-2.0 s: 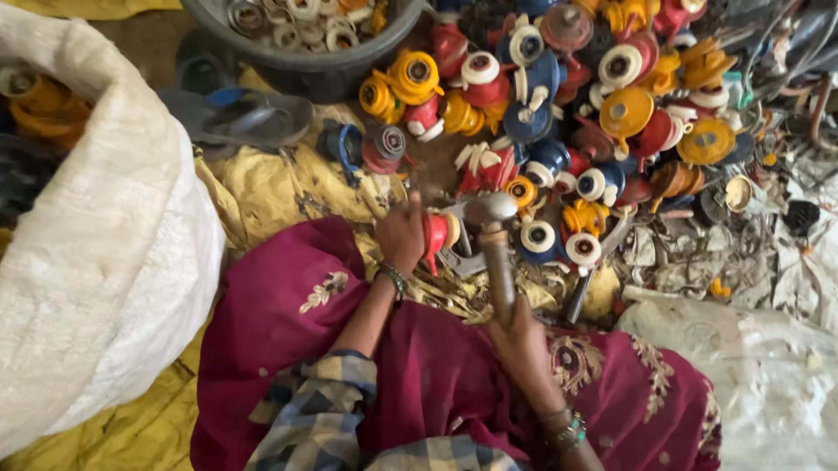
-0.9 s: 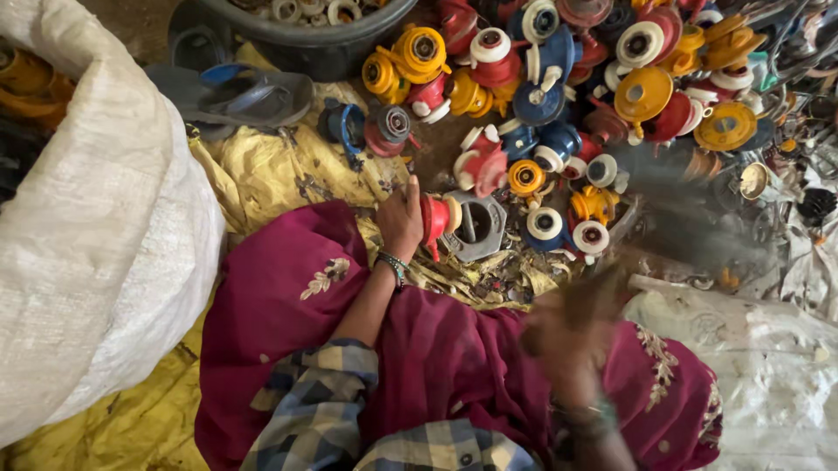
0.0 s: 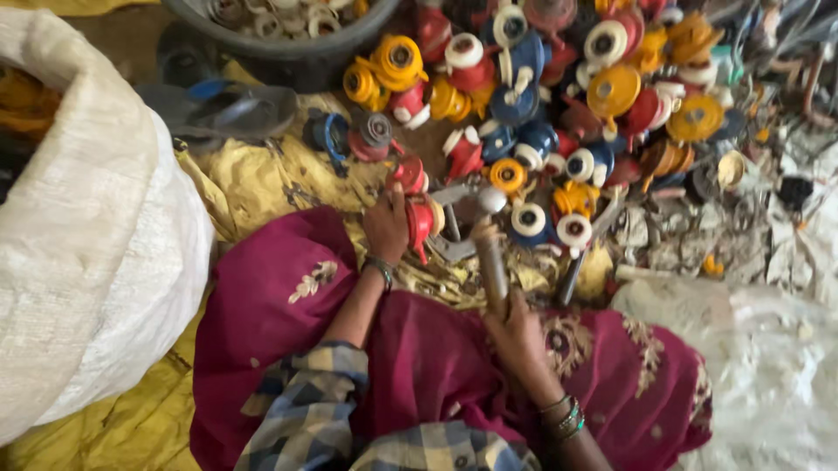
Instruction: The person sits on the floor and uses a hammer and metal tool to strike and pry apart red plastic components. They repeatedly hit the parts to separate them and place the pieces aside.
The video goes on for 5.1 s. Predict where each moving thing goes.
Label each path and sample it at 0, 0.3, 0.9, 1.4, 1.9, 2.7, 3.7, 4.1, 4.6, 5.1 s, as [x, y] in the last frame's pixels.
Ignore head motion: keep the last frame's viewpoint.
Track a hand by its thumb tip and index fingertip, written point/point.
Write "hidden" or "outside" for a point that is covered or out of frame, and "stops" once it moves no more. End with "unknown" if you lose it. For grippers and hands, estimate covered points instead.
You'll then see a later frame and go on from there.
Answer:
hammer with wooden handle: [490, 255] [634, 271] [583, 242] [490, 254] [472, 263] [484, 253] [521, 285] [524, 303] [501, 310] [501, 310]
cream plastic collar ring: [436, 217] [437, 226] [439, 224] [438, 224] [440, 222] [444, 218] [441, 225] [442, 227] [449, 228] [478, 232]
right hand: [488, 318]/[503, 304] [552, 314]/[557, 310] [535, 307]/[556, 296] [492, 311]/[512, 292] [481, 309]/[497, 293] [485, 314]/[504, 296] [516, 314]/[513, 312] [510, 301]/[540, 316] [439, 246]/[442, 213] [473, 250]/[470, 222]

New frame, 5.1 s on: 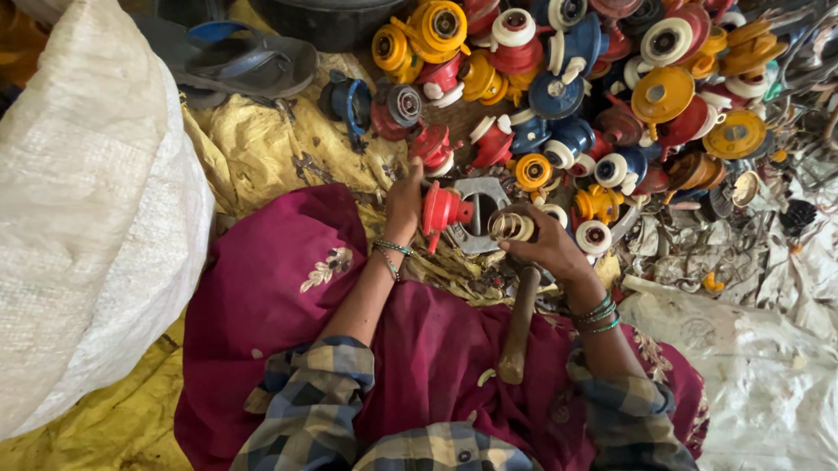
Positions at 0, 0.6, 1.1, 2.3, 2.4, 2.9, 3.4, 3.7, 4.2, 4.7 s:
red gas regulator body: [443, 209] [452, 253] [448, 235] [450, 225] [448, 224] [432, 199] [444, 211] [453, 231] [484, 238] [450, 218]
cream plastic collar ring: [511, 228] [497, 217] [514, 201] hidden hidden hidden hidden hidden hidden hidden
left hand: [418, 161]/[430, 195] [483, 218]/[477, 213] [456, 193]/[461, 195] [440, 182]/[450, 171] [437, 180]/[447, 173] [410, 160]/[440, 164] [421, 171]/[453, 172] [437, 197]/[470, 187] [487, 242]/[488, 214] [464, 204]/[442, 194]
right hand: [503, 246]/[502, 215] [489, 231]/[497, 191] [505, 212]/[505, 187] [490, 158]/[491, 162] [533, 37]/[537, 45] [494, 202]/[496, 183] [482, 280]/[489, 242] [465, 273]/[492, 227] [509, 253]/[494, 235] [538, 300]/[552, 278]

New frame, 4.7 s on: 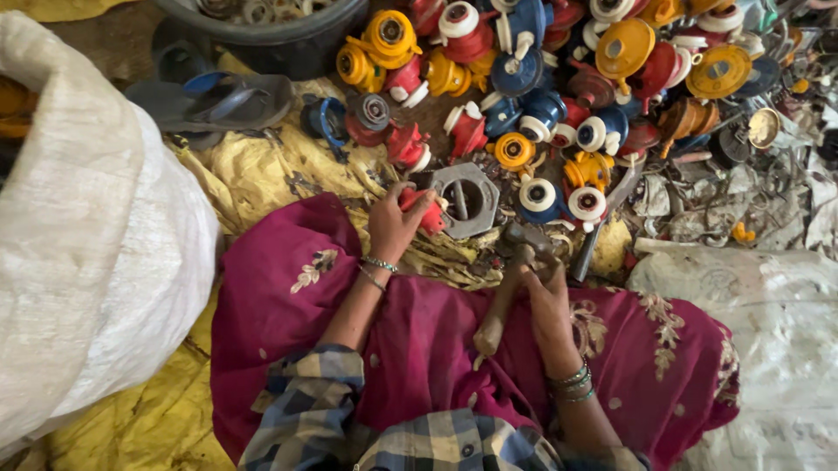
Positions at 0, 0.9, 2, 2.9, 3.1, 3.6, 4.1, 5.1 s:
hammer with wooden handle: [508, 285] [500, 248] [541, 211] [615, 234] [467, 244] [536, 216] [529, 239] [590, 216]
left hand: [432, 193]/[413, 188] [412, 183]/[407, 190] [409, 187]/[402, 189] [406, 185]/[403, 193] [407, 185]/[403, 192] [404, 184]/[397, 191] [402, 185]/[388, 176] [397, 179]/[393, 187]
right hand: [526, 276]/[538, 253] [497, 289]/[511, 259] [523, 265]/[546, 238] [566, 293]/[578, 264] [474, 265]/[488, 254] [530, 273]/[544, 248] [531, 252]/[540, 243] [577, 272]/[586, 251]

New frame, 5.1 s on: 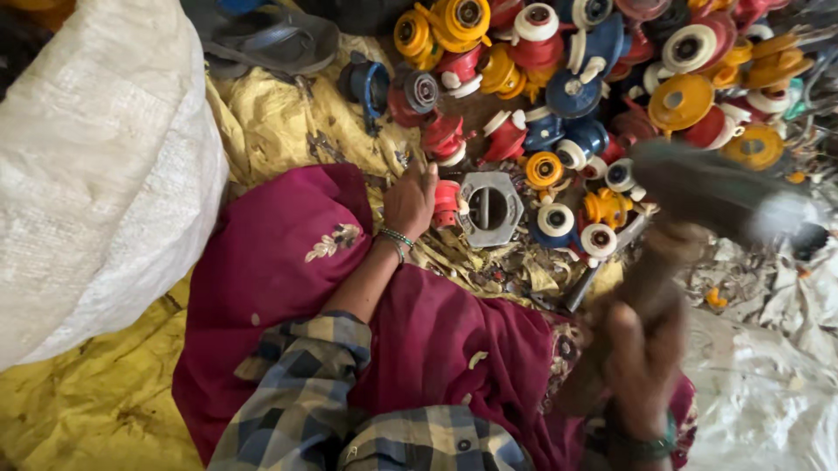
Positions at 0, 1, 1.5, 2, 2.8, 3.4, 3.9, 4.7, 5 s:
red gas regulator body: [444, 203] [441, 205] [444, 199] [439, 182] [475, 206] [480, 211] stops
hammer with wooden handle: [661, 262] [558, 256] [569, 276] [559, 321] [554, 331] stops
left hand: [433, 167]/[423, 174] [430, 174]/[420, 176] [425, 163]/[423, 174] [407, 148]/[429, 160] [464, 172]/[474, 179] [487, 179]/[482, 179] [477, 171]/[469, 201] [486, 178]/[484, 184] [485, 174]/[482, 187]
right hand: [616, 308]/[627, 289] [529, 288]/[534, 274] [571, 284]/[563, 286] [560, 310]/[562, 337] [515, 208]/[498, 220] [502, 224]/[499, 222] [501, 228]/[505, 216] [506, 223]/[497, 245] [505, 224]/[497, 244]

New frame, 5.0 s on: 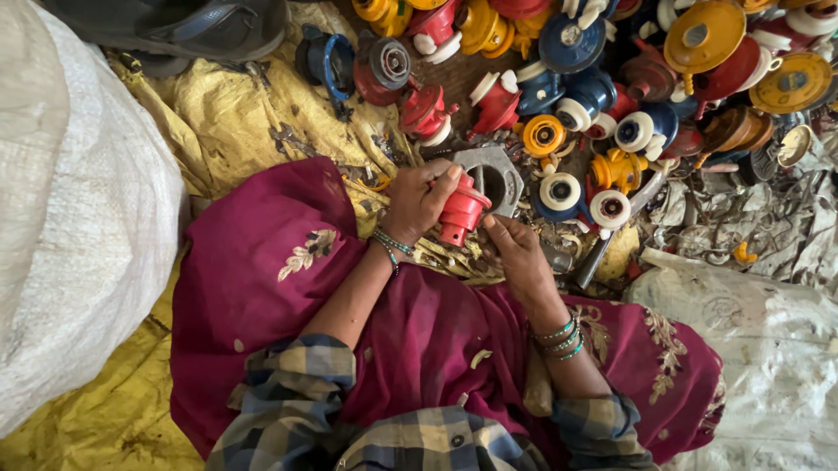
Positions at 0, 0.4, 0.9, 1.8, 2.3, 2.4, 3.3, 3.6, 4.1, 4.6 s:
red gas regulator body: [460, 209] [458, 213] [458, 208] [458, 215] [459, 211] [460, 212] [463, 204] [447, 185] [425, 171] [377, 159]
hammer with wooden handle: [537, 353] [537, 353] [537, 353] [537, 353] [537, 353] [537, 353] [554, 321] [551, 315] [637, 269] [673, 178]
left hand: [457, 167]/[458, 178] [458, 164]/[451, 190] [455, 165]/[460, 180] [457, 177]/[462, 178] [457, 172]/[460, 182] [458, 168]/[463, 182] [460, 181]/[466, 177] [455, 185]/[445, 150] [429, 163]/[418, 142] [365, 149]/[369, 135]
right hand: [489, 218]/[482, 240] [480, 232]/[484, 236] [492, 224]/[475, 246] [487, 232]/[480, 245] [482, 231]/[482, 228] [485, 230]/[487, 222] [546, 275]/[566, 263] [541, 311]/[550, 289] [630, 297]/[635, 280] outside

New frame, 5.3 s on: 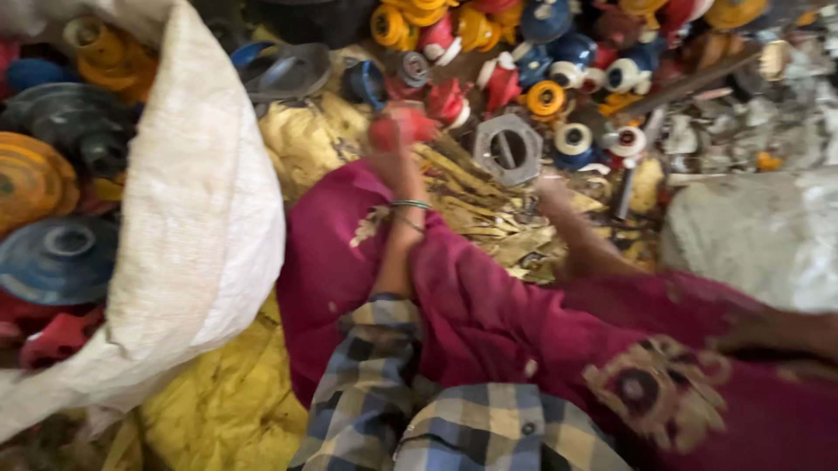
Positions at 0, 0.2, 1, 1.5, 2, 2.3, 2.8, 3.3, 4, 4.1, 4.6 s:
red gas regulator body: [399, 130] [485, 150] [549, 84] [528, 103] [528, 92] [533, 100] [538, 100] [541, 102] [538, 113] [539, 114] [531, 128]
metal pincers: hidden hidden [642, 233] [642, 233] [744, 97] [613, 141] [587, 147] [577, 147] [569, 170] [569, 172] [558, 173]
left hand: [400, 118]/[392, 114] [492, 136]/[470, 125] [545, 69]/[539, 68] [537, 107]/[531, 83] [544, 114]/[527, 73] [551, 120]/[530, 81] [562, 124]/[540, 81] [565, 126]/[541, 83] [556, 120]/[536, 87] [555, 120]/[536, 88] [532, 107]/[522, 112]
right hand: [732, 337]/[683, 321] [704, 315]/[671, 307] [660, 245]/[654, 228] [670, 224]/[662, 211] [727, 138]/[714, 146] [624, 153]/[607, 150] [587, 171]/[575, 169] [574, 180]/[573, 174] [573, 205]/[583, 203] [574, 208]/[584, 204] [560, 210]/[565, 211]

